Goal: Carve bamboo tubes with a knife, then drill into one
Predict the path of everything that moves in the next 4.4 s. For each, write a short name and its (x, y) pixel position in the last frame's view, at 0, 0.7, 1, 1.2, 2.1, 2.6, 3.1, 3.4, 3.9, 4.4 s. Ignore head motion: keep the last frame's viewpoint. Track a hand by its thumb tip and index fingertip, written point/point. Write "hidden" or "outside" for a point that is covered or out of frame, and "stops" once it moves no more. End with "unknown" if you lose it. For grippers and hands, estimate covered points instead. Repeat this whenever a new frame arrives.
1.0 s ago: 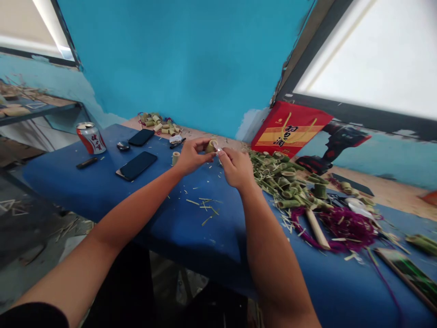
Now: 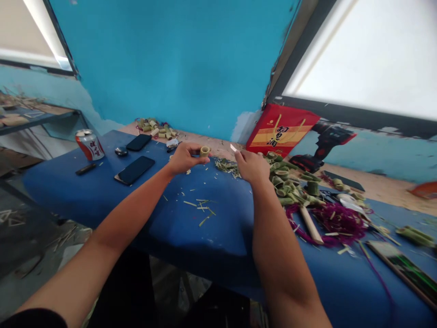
red-handled carving knife: (236, 150) (211, 155) (211, 156) (228, 148) (215, 155) (218, 152) (215, 156) (217, 155) (211, 157) (232, 145)
left hand: (211, 161)/(210, 155) (212, 158)/(210, 150) (208, 157)/(208, 149) (211, 160)/(210, 152) (214, 160)/(212, 154) (211, 145)/(210, 151) (205, 147)/(209, 152) stops
right hand: (234, 152)/(234, 161) (210, 156)/(213, 164) (208, 157)/(213, 163) (230, 152)/(232, 160) (219, 154)/(221, 163) (217, 154)/(221, 165) (214, 158)/(218, 166) (219, 154)/(223, 159) (211, 159)/(213, 166) (232, 151)/(230, 159)

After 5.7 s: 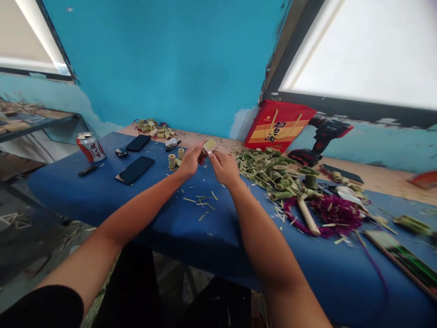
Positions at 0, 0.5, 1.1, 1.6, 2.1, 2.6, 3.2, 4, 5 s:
short bamboo tube: (209, 146) (208, 148) (209, 144) (206, 141) (208, 146) (205, 145) (198, 143) (207, 144) (207, 148)
red-handled carving knife: (211, 154) (245, 143) (209, 152) (210, 149) (208, 153) (206, 153) (242, 141) (207, 153) (223, 145)
left hand: (202, 141)/(208, 146) (203, 145)/(207, 150) (202, 142)/(203, 151) (203, 143)/(205, 143) (203, 146)/(204, 146) (199, 145)/(197, 147) (192, 142)/(192, 144) (200, 141)/(200, 144) (204, 145)/(203, 145)
right hand: (208, 153)/(209, 162) (241, 145)/(237, 155) (207, 152)/(209, 160) (213, 149)/(214, 157) (207, 155)/(209, 161) (206, 154)/(209, 159) (239, 143)/(236, 153) (206, 154)/(208, 163) (224, 148)/(223, 158)

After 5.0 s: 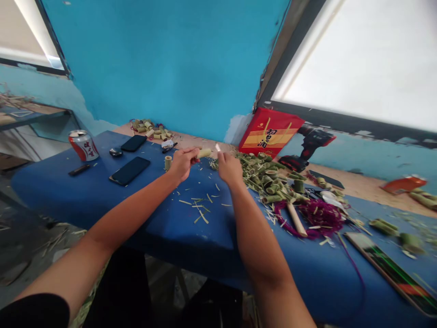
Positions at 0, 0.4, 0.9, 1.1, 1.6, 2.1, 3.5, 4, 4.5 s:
red-handled carving knife: (219, 150) (207, 155) (207, 158) (215, 151) (207, 158) (212, 156) (217, 151) (202, 160) (222, 148)
left hand: (201, 150)/(200, 150) (199, 149)/(200, 150) (202, 150)/(201, 153) (201, 150)/(201, 152) (201, 148)/(199, 152) (197, 149)/(201, 149) (206, 149)/(207, 163) (193, 146)/(198, 158) (199, 149)/(201, 163)
right hand: (219, 153)/(218, 162) (206, 157)/(208, 167) (205, 159)/(208, 166) (220, 153)/(219, 161) (203, 159)/(206, 167) (214, 155)/(214, 164) (209, 148)/(209, 158) (200, 162)/(204, 169) (221, 153)/(220, 161)

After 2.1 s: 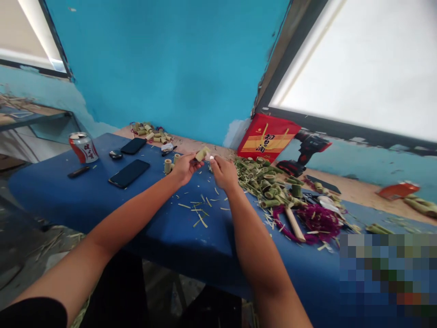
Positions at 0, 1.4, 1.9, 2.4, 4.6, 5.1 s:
short bamboo tube: (201, 154) (205, 163) (200, 155) (204, 160) hidden (206, 165)
red-handled carving knife: (212, 159) (217, 155) (202, 164) (222, 152) (204, 164) (234, 162)
left hand: (197, 153)/(201, 153) (206, 152)/(207, 167) (194, 150)/(198, 162) (199, 153)/(202, 166) unknown
right hand: (213, 159)/(214, 168) (209, 152)/(209, 162) (200, 165)/(203, 172) (221, 157)/(220, 165) (210, 160)/(210, 169) (236, 157)/(230, 165)

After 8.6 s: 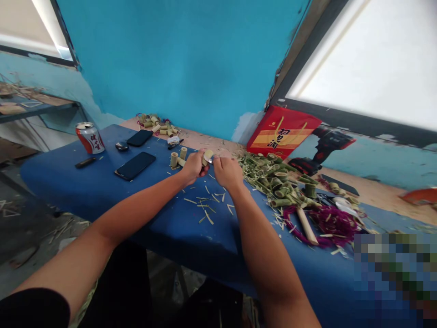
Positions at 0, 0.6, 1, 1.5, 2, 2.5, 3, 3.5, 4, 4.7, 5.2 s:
short bamboo tube: (207, 157) (204, 156) (206, 157) (215, 163) (203, 153) (205, 157) (204, 155) (207, 159) stops
red-handled carving knife: (210, 161) (242, 155) (210, 161) (241, 153) (208, 160) (211, 159) (210, 161) (215, 158) (228, 158) (208, 164) (218, 160)
right hand: (216, 157)/(215, 167) (249, 153)/(243, 162) (216, 157)/(215, 166) (245, 155)/(242, 163) (216, 155)/(214, 166) (225, 154)/(222, 163) (215, 156)/(213, 167) (222, 155)/(220, 164) (236, 154)/(230, 164) (215, 158)/(214, 168) (223, 155)/(220, 167)

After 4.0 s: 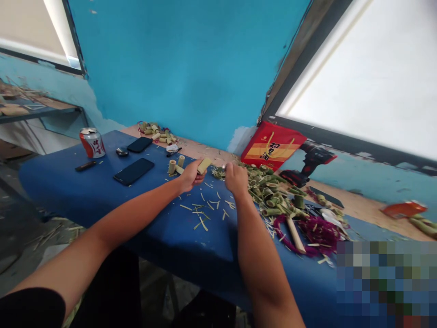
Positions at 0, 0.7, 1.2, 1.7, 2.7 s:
red-handled carving knife: (225, 168) (206, 173) (215, 169) (235, 167) (205, 172)
left hand: (204, 160)/(203, 171) (201, 159)/(203, 172) (201, 158)/(205, 173) (207, 161)/(209, 178) (200, 158)/(204, 170)
right hand: (232, 164)/(227, 173) (212, 167)/(211, 177) (220, 164)/(217, 175) (236, 155)/(222, 166) (211, 167)/(211, 176)

